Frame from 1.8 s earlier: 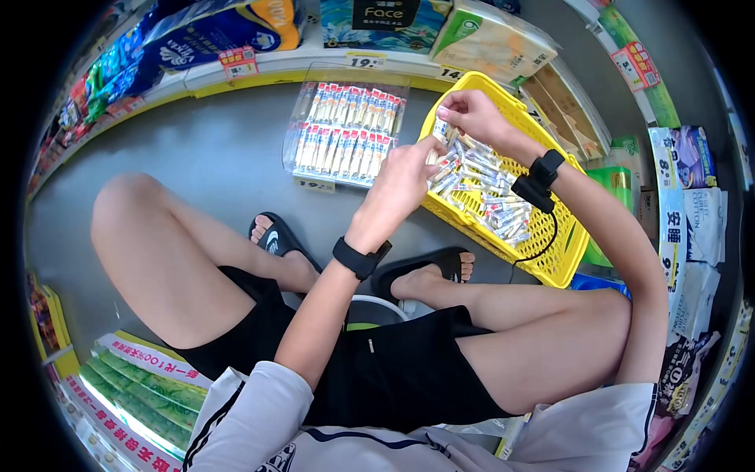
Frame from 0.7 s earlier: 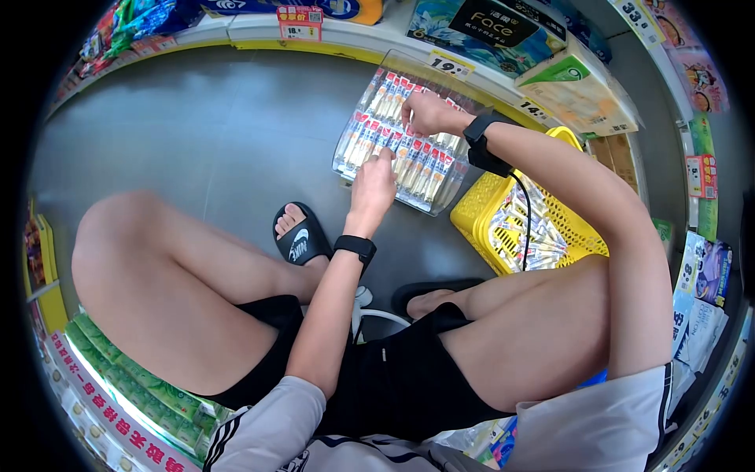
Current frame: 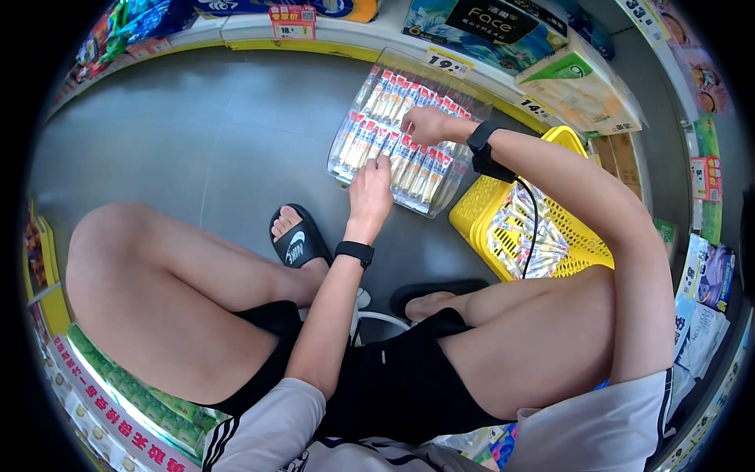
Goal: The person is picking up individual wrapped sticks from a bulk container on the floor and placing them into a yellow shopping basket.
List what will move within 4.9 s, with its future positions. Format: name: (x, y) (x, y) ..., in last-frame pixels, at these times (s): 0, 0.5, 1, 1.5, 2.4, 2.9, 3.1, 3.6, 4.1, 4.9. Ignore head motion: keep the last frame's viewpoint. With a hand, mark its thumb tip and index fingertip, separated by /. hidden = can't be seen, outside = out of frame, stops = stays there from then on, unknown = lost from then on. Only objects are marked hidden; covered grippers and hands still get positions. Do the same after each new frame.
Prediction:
red-tipped wrapped snack stick: hidden hidden hidden hidden hidden (533, 224) (548, 225) (563, 226) (553, 227) (517, 174)
left hand: (380, 174)/(385, 160) (405, 178)/(408, 167) (496, 211)/(504, 197) (555, 246)/(558, 242) (524, 222)/(524, 221) (520, 216)/(521, 215) (536, 221)/(535, 224) (546, 233)/(552, 230) (523, 237)/(535, 234) (496, 214)/(497, 205)
right hand: (414, 134)/(406, 130) (430, 132)/(422, 127) (513, 186)/(513, 180) (544, 232)/(542, 225) (534, 242)/(533, 235) (536, 235)/(533, 226) (545, 223)/(545, 215) (564, 216)/(562, 215) (567, 215)/(558, 212) (527, 145)/(524, 142)

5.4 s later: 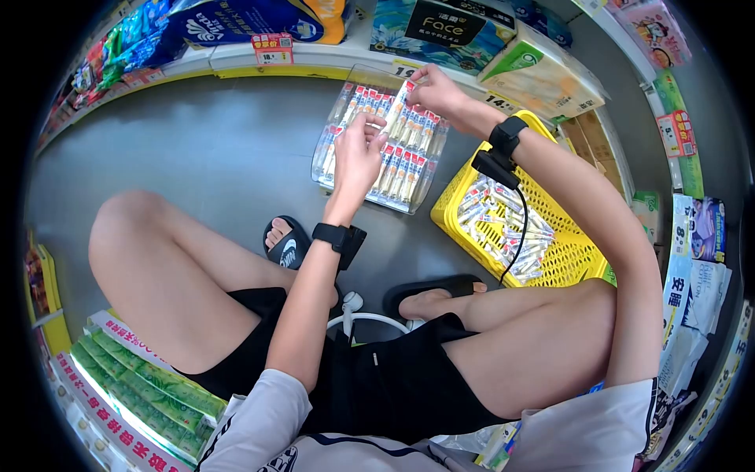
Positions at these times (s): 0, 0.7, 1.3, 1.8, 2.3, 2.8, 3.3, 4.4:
red-tipped wrapped snack stick: (396, 109) (383, 118) (381, 120) hidden hidden hidden hidden hidden
left hand: (383, 134)/(382, 123) (384, 126)/(381, 116) (376, 134)/(379, 118) (384, 128)/(384, 116) (448, 134)/(451, 121) (530, 203)/(537, 205) (529, 221)/(530, 221) (508, 234)/(511, 233)
right hand: (405, 96)/(410, 74) (398, 117)/(381, 109) (398, 122)/(378, 113) (393, 110)/(388, 100) (460, 116)/(454, 114) (538, 185)/(537, 185) (540, 243)/(534, 237) (537, 250)/(529, 245)

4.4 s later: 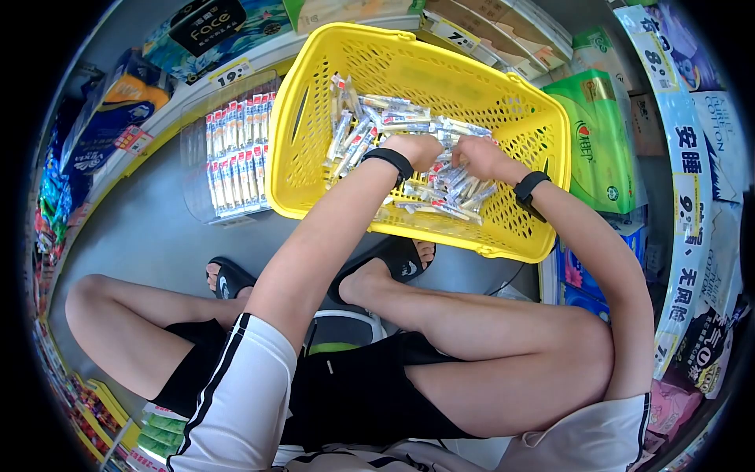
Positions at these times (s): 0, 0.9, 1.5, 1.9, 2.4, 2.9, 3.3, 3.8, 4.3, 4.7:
red-tipped wrapped snack stick: hidden (433, 133) (395, 119) (370, 111) (274, 114) (200, 160) (214, 174) (232, 176) hidden hidden
left hand: (419, 164)/(426, 160) (396, 150)/(412, 136) (390, 138)/(363, 120) (373, 143)/(358, 120) (269, 148)/(261, 138) (199, 190)/(189, 175) (218, 195)/(210, 185) (231, 196)/(222, 183) (229, 194)/(220, 184) (218, 191)/(215, 180)
right hand: (471, 163)/(458, 163) (444, 134)/(448, 141) (391, 131)/(396, 131) (364, 97)/(370, 110) (270, 78)/(282, 86) (198, 131)/(206, 121) (210, 145)/(207, 145) (237, 155)/(240, 151) (231, 155)/(233, 148) (214, 145)/(211, 148)

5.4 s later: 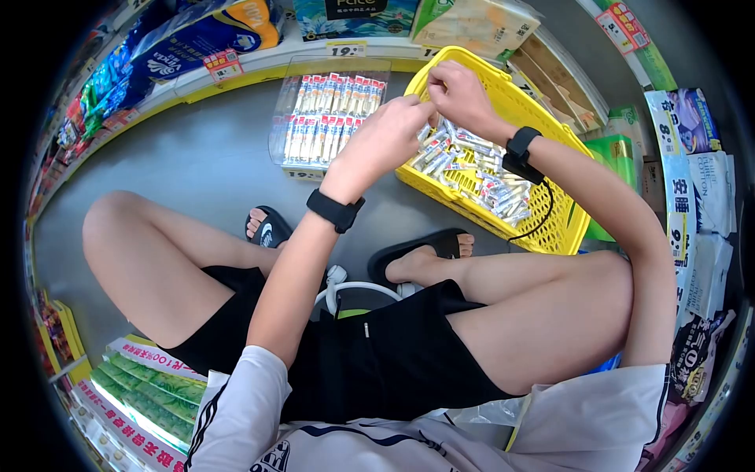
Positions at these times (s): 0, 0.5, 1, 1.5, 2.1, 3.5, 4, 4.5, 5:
red-tipped wrapped snack stick: hidden hidden hidden hidden (495, 165) (491, 119) (450, 105) (364, 84) (298, 116)
left hand: (410, 120)/(430, 115) (480, 141)/(484, 144) (500, 178)/(503, 180) (493, 191)/(488, 187) (478, 169)/(476, 171) (467, 142)/(469, 132) (442, 132)/(432, 124) (358, 113)/(351, 102) (291, 137)/(290, 137)
right hand: (435, 82)/(434, 83) (500, 161)/(497, 161) (517, 184)/(508, 178) (509, 183)/(504, 177) (508, 182)/(505, 176) (500, 102)/(492, 114) (460, 78)/(461, 92) (369, 54)/(376, 59) (308, 91)/(305, 90)

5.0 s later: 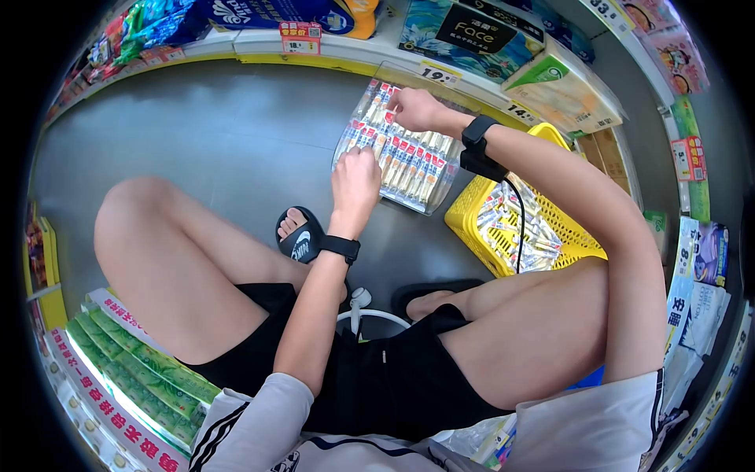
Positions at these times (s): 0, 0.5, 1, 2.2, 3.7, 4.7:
left hand: (370, 158)/(367, 157) (368, 161)/(368, 154) (377, 166)/(373, 151) (495, 184)/(492, 177) (502, 228)/(500, 228) (519, 224)/(522, 215)
right hand: (399, 113)/(393, 108) (403, 132)/(392, 123) (407, 141)/(388, 135) (505, 168)/(503, 164) (517, 250)/(511, 234) (528, 235)/(540, 214)

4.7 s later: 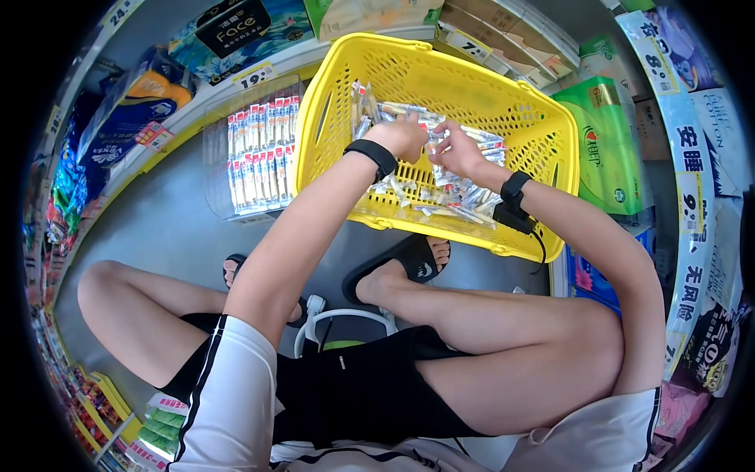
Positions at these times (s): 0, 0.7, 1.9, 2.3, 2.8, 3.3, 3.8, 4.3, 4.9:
red-tipped wrapped snack stick: (431, 138) (379, 113) (223, 157) (224, 172) (237, 177) hidden hidden hidden hidden
left hand: (408, 152)/(414, 139) (375, 140)/(363, 128) (223, 184)/(211, 168) (221, 195)/(218, 183) (233, 196)/(228, 185) (226, 188)/(223, 175) (237, 175)/(239, 172) (362, 136)/(363, 136) (399, 121)/(409, 108)
right hand: (429, 156)/(436, 125) (383, 89)/(383, 101) (220, 131)/(226, 130) (228, 148)/(225, 146) (241, 162)/(239, 155) (218, 150)/(214, 149) (238, 133)/(240, 131) (407, 96)/(400, 89) (433, 134)/(418, 106)

